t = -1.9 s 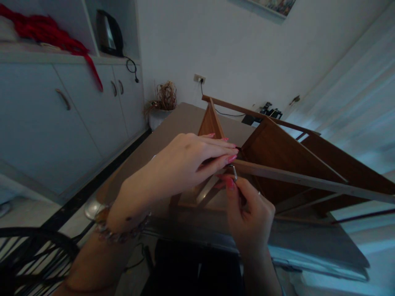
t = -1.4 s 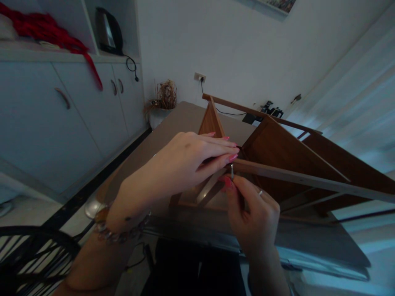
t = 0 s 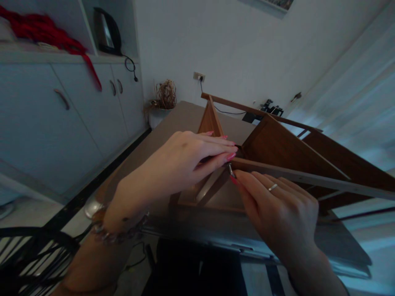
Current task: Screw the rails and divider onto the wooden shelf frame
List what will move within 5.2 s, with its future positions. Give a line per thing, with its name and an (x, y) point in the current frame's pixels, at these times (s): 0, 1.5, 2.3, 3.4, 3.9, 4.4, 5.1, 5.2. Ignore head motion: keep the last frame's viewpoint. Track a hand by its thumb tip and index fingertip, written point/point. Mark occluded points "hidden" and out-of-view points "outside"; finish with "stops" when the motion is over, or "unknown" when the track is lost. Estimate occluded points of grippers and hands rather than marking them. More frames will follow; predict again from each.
small metal Allen key: (231, 170) (217, 178) (211, 176) (233, 159) (229, 169) (219, 180) (212, 178) (211, 177)
left hand: (230, 160)/(241, 155) (212, 178)/(243, 151) (221, 198)/(247, 151) (230, 194)/(237, 165) (224, 187)/(246, 151) (218, 185)/(243, 152) stops
right hand: (235, 180)/(236, 180) (221, 176)/(211, 187) (230, 178)/(222, 180) (229, 174)/(223, 149) (227, 176)/(245, 190) (225, 170)/(209, 187) (231, 177)/(224, 177) (228, 182)/(222, 182)

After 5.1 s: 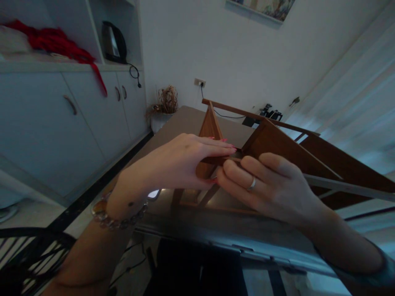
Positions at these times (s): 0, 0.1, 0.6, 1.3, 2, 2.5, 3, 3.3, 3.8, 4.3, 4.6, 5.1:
small metal Allen key: (212, 176) (211, 175) (207, 174) hidden hidden (240, 153) (228, 166) (233, 168) (231, 167) (228, 167) (226, 166) hidden
left hand: (218, 180)/(243, 154) (218, 181)/(242, 154) (219, 198)/(242, 150) (220, 196)/(242, 155) (223, 196)/(237, 111) (226, 183)/(239, 160) (226, 182)/(240, 157) (227, 184)/(241, 152) (220, 180)/(241, 153) (220, 188)/(236, 151) (221, 189)/(237, 151) (220, 194)/(238, 152)
right hand: (229, 174)/(223, 175) (226, 179)/(222, 180) (220, 177)/(221, 177) (218, 167)/(219, 173) (221, 162)/(207, 147) (233, 160)/(224, 148) (251, 168)/(231, 167) (243, 167)/(245, 171) (225, 172)/(230, 190) (225, 172)/(233, 185) (241, 182)/(226, 173) (228, 187)/(227, 187)

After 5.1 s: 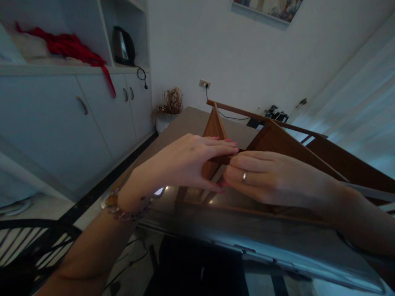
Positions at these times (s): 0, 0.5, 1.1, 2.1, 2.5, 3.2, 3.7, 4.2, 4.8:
small metal Allen key: hidden hidden hidden (232, 166) (240, 167) (233, 169) (288, 162) (246, 187) (218, 203)
left hand: (224, 192)/(242, 151) (221, 198)/(246, 150) (225, 201)/(244, 160) (233, 197)/(241, 164) (230, 188)/(246, 157) (223, 170)/(242, 152) (222, 169)/(244, 139) (192, 211)/(195, 206) (192, 212)/(197, 192)
right hand: (232, 185)/(231, 185) (224, 185)/(226, 184) (215, 164)/(215, 162) (237, 160)/(231, 148) (253, 164)/(253, 164) (241, 167)/(241, 170) (291, 164)/(281, 163) (260, 211)/(257, 204) (215, 203)/(214, 197)

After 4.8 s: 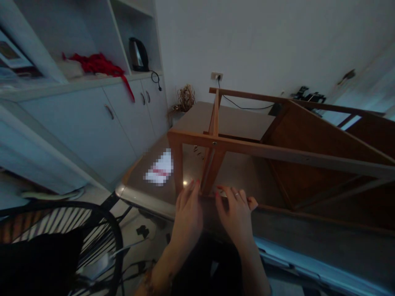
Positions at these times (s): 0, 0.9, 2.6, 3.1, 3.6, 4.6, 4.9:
right hand: (219, 195)/(218, 189) (212, 199)/(212, 195) (216, 199)/(214, 196) (217, 198)/(214, 196) (217, 198)/(214, 196) (207, 219)/(204, 215) (205, 214)/(203, 215)

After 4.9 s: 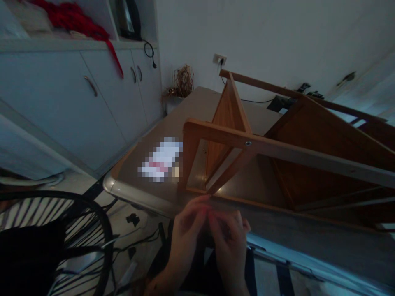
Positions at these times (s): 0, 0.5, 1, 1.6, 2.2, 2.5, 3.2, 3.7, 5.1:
left hand: (205, 210)/(210, 209) (195, 210)/(205, 200) (197, 204)/(202, 188) (197, 204)/(202, 191) (196, 203)/(202, 191) (196, 203)/(201, 191) (196, 203)/(198, 195) (195, 205)/(197, 198) (195, 210)/(199, 198)
right hand: (211, 217)/(207, 216) (213, 207)/(210, 210) (210, 206)/(208, 211) (208, 204)/(208, 210) (206, 201)/(207, 205) (205, 199)/(208, 204) (206, 203)/(209, 201) (207, 202)/(207, 201) (209, 205)/(207, 202)

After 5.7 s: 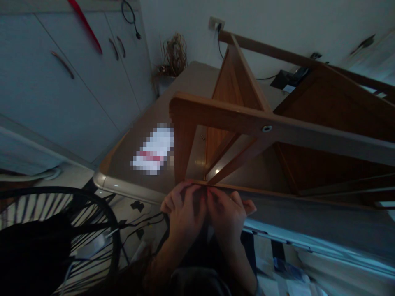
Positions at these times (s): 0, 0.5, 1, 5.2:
right hand: (211, 192)/(210, 190) (210, 193)/(208, 192) (210, 196)/(209, 198) (210, 203)/(208, 199)

